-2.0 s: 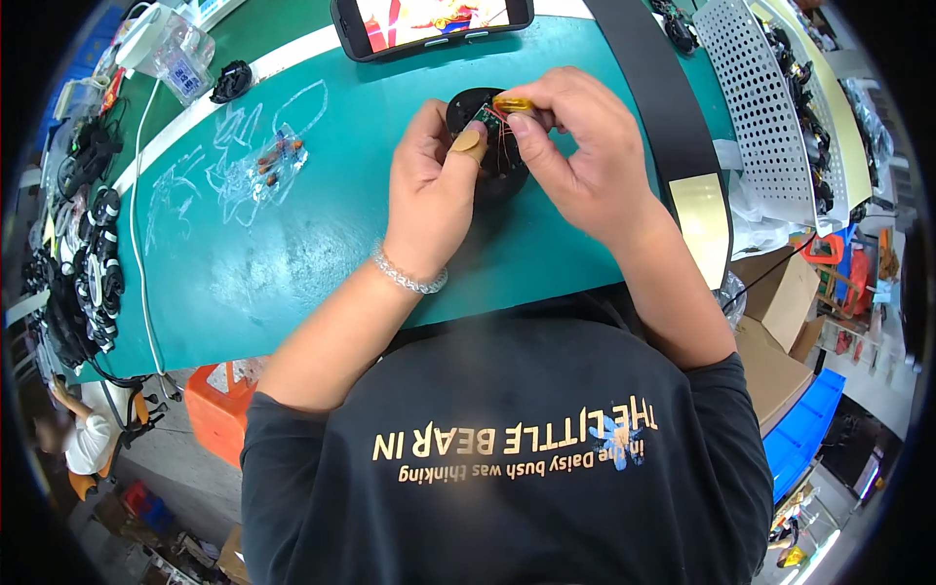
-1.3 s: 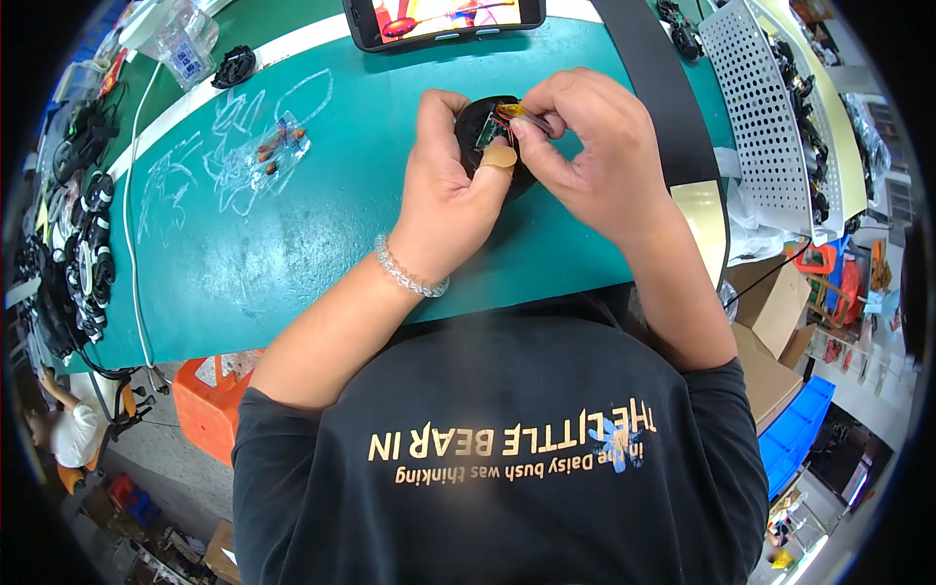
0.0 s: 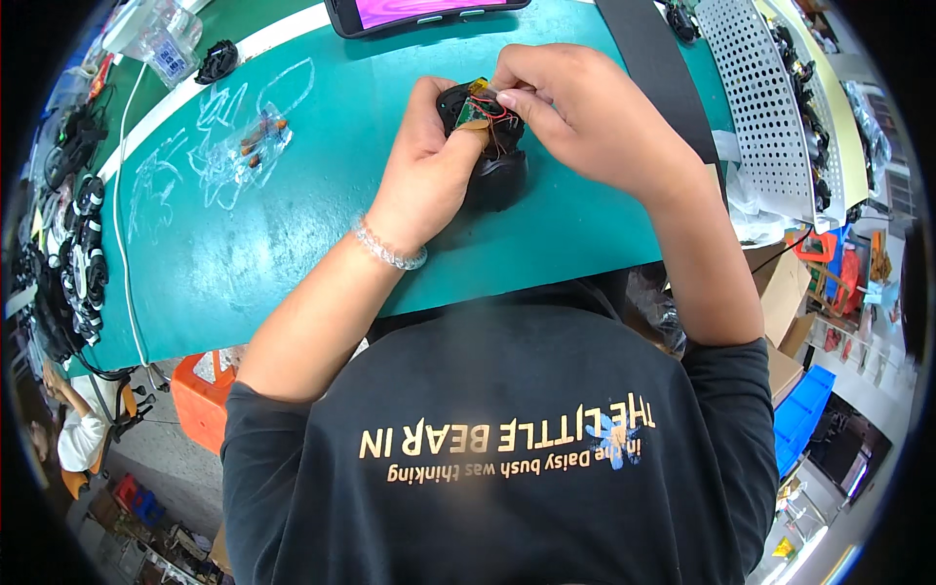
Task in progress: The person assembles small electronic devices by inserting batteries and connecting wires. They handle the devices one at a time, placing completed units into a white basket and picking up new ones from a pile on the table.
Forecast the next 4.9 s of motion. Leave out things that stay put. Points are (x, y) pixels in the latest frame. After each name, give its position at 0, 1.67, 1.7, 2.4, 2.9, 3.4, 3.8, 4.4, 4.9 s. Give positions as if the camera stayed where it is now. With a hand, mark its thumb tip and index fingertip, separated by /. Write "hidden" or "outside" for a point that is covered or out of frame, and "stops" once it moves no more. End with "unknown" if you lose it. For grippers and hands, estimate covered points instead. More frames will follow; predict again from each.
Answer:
black electronic device with wired battery: (483, 129) (495, 132) (495, 133) (460, 119) (833, 93) (777, 33) (837, 96) (795, 82) hidden
left hand: (482, 122)/(471, 103) (492, 134)/(482, 105) (492, 134)/(482, 105) (452, 138)/(432, 96) (498, 131)/(489, 112) (482, 133)/(471, 126) (477, 132)/(469, 129) (488, 144)/(480, 124) unknown
right hand: (512, 90)/(528, 93) (516, 96)/(508, 122) (517, 96)/(507, 122) (481, 123)/(478, 101) (844, 89)/(838, 85) (787, 37)/(785, 35) (837, 89)/(833, 88) (799, 79)/(814, 85) (818, 68)/(833, 53)

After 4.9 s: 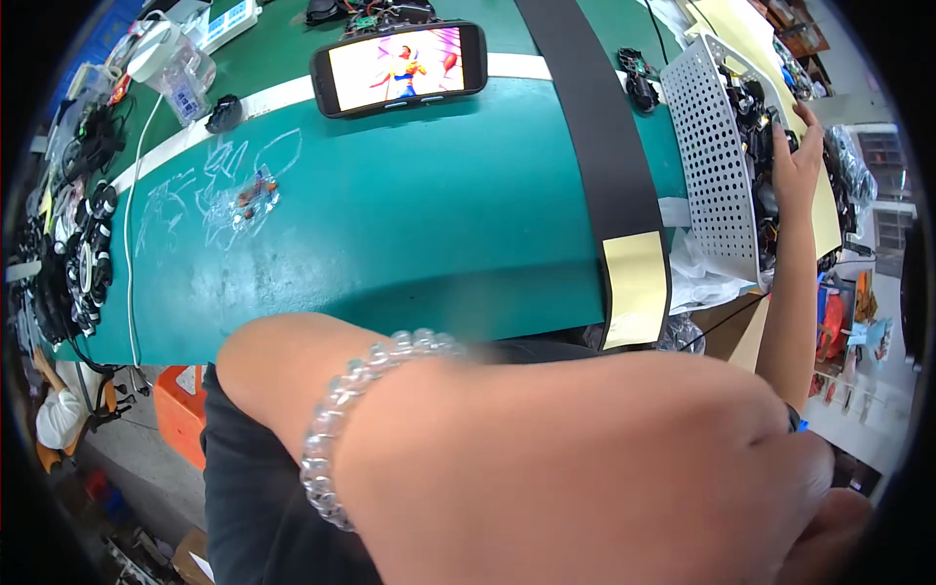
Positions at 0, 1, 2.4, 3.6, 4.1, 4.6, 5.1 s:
black electronic device with wired battery: hidden outside (444, 167) (437, 191) (442, 183) stops
left hand: (701, 505)/(781, 511) (463, 204)/(485, 186) (434, 168)/(439, 160) (447, 184)/(432, 175) (445, 198)/(428, 163) (440, 197)/(433, 177) (444, 198)/(437, 180)
right hand: (780, 122)/(799, 103) outside (454, 231)/(482, 149) (455, 149)/(443, 154) (481, 148)/(460, 126) (476, 153)/(470, 136) (482, 163)/(475, 149)

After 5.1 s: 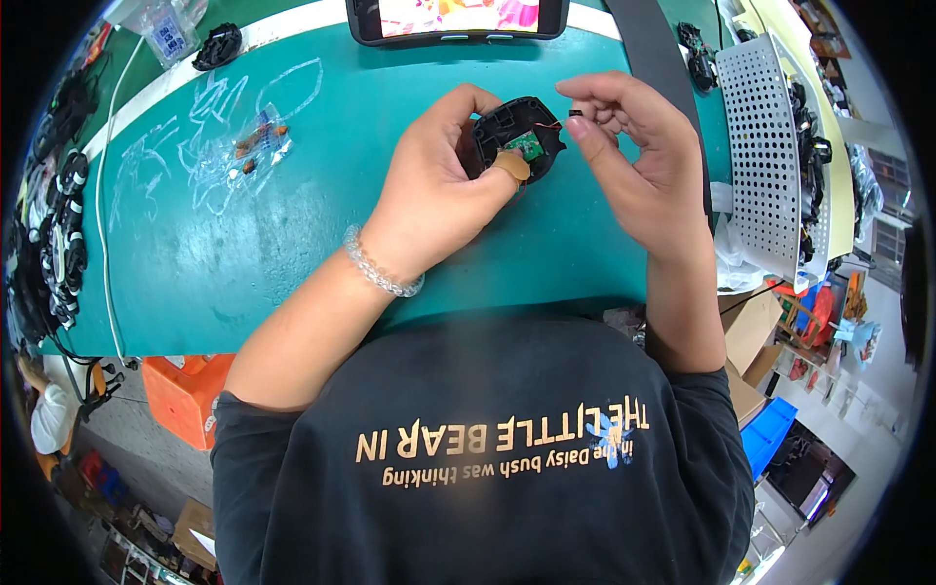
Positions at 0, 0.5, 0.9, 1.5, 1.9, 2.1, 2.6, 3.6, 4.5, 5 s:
black electronic device with wired battery: (519, 140) (511, 140) (512, 153) (514, 150) (518, 150) (524, 157) (520, 167) (516, 169) (519, 166) (510, 179)
left hand: (519, 158)/(508, 134) (526, 157)/(510, 144) (521, 167)/(512, 157) (521, 167)/(507, 156) (509, 176)/(498, 157) (505, 176)/(506, 153) (519, 185)/(508, 173) (525, 184)/(516, 174) (519, 184)/(498, 182) (506, 189)/(505, 178)
right hand: (576, 123)/(572, 106) (552, 154)/(559, 137) (538, 143)/(543, 129) (524, 134)/(530, 115) (524, 142)/(522, 123) (528, 155)/(530, 133) (528, 156)/(537, 135) (527, 159)/(528, 141) (531, 162)/(533, 149) (533, 165)/(532, 152)

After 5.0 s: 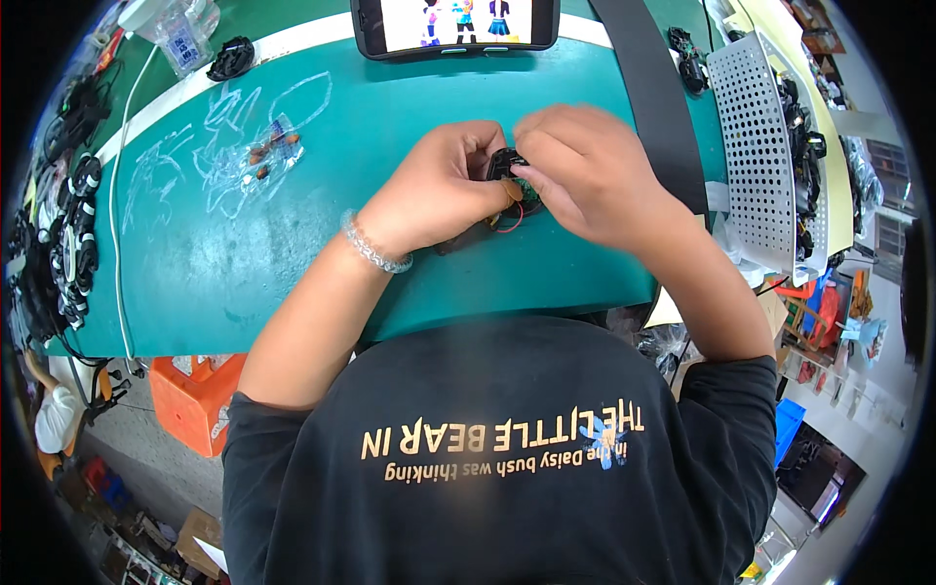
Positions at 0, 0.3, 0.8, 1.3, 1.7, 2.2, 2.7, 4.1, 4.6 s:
black electronic device with wired battery: (509, 181) (513, 178) (493, 131) (497, 134) (510, 138) (517, 130) (528, 149) (520, 173) (510, 162)
left hand: (506, 192)/(504, 181) (519, 188)/(516, 174) (507, 125)/(490, 113) (505, 134)/(527, 132) (518, 137)/(530, 135) (524, 176)/(534, 131) (535, 213)/(542, 135) (509, 165)/(543, 119) (500, 154)/(527, 100)
right hand: (529, 168)/(528, 155) (530, 164)/(527, 142) (499, 199)/(513, 131) (543, 136)/(529, 132) (522, 140)/(514, 125) (532, 128)/(524, 129) (564, 149)/(570, 135) (522, 182)/(519, 125) (515, 187)/(530, 163)

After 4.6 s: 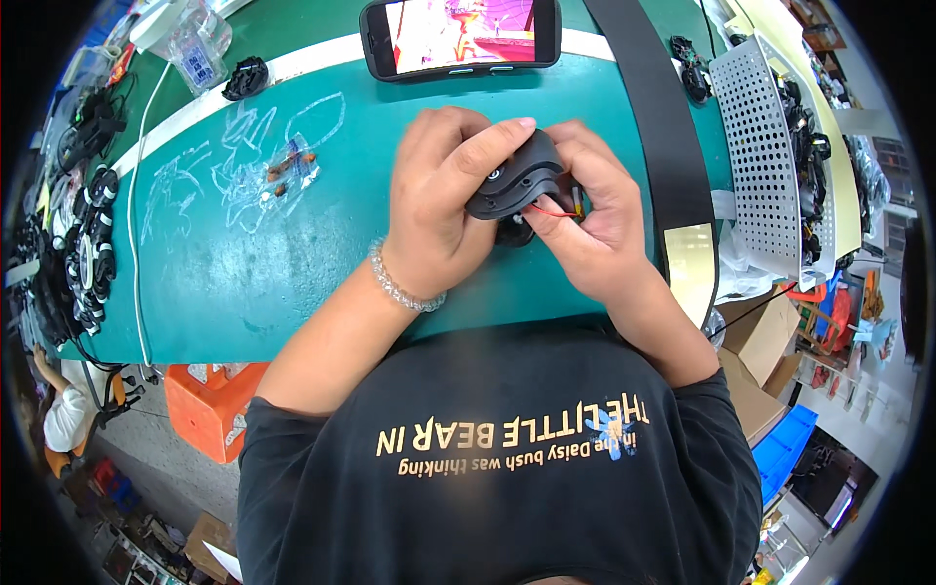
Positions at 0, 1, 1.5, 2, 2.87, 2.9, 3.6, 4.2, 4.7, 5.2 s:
black electronic device with wired battery: (516, 181) (486, 162) (489, 168) (494, 167) (469, 157) (470, 157) (460, 156) (471, 159) stops
left hand: (507, 173)/(529, 122) (485, 142)/(499, 119) (502, 148)/(519, 130) (508, 159)/(523, 132) (480, 150)/(494, 108) (477, 149)/(490, 107) (471, 141)/(484, 105) (470, 158)/(491, 110) (481, 155)/(496, 115) (491, 154)/(503, 120)
right hand: (522, 204)/(535, 181) (529, 195)/(541, 177) (573, 135)/(574, 130) (590, 115)/(547, 116) (571, 134)/(542, 114) (572, 137)/(541, 113) (550, 165)/(574, 116) (560, 169)/(558, 129) (561, 145)/(548, 120) (557, 136)/(549, 112)

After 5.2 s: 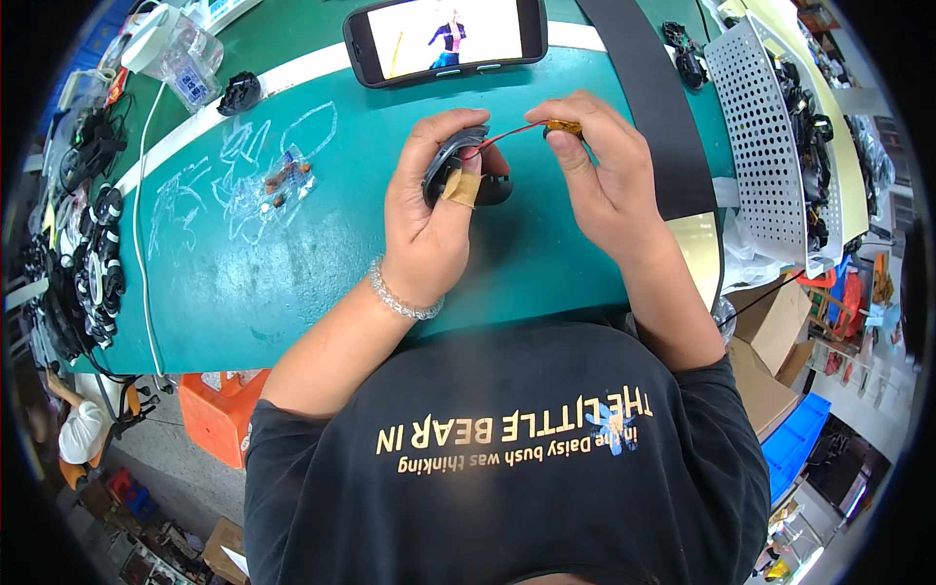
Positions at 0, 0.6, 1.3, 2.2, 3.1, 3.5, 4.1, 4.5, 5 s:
black electronic device with wired battery: (462, 167) (461, 161) (473, 171) (451, 160) (468, 177) stops
left hand: (478, 156)/(488, 121) (473, 152)/(483, 119) (471, 178)/(485, 119) (465, 141)/(466, 110) (477, 155)/(501, 143) (481, 156)/(500, 140) (480, 165)/(503, 162) (476, 159)/(507, 154) (471, 149)/(501, 146)
right hand: (545, 133)/(535, 109) (540, 146)/(519, 130) (505, 108)/(518, 86) (491, 137)/(503, 118) (495, 143)/(506, 141) (495, 141)/(511, 141) (513, 160)/(510, 141) (493, 127)/(503, 134) (493, 125)/(498, 125)

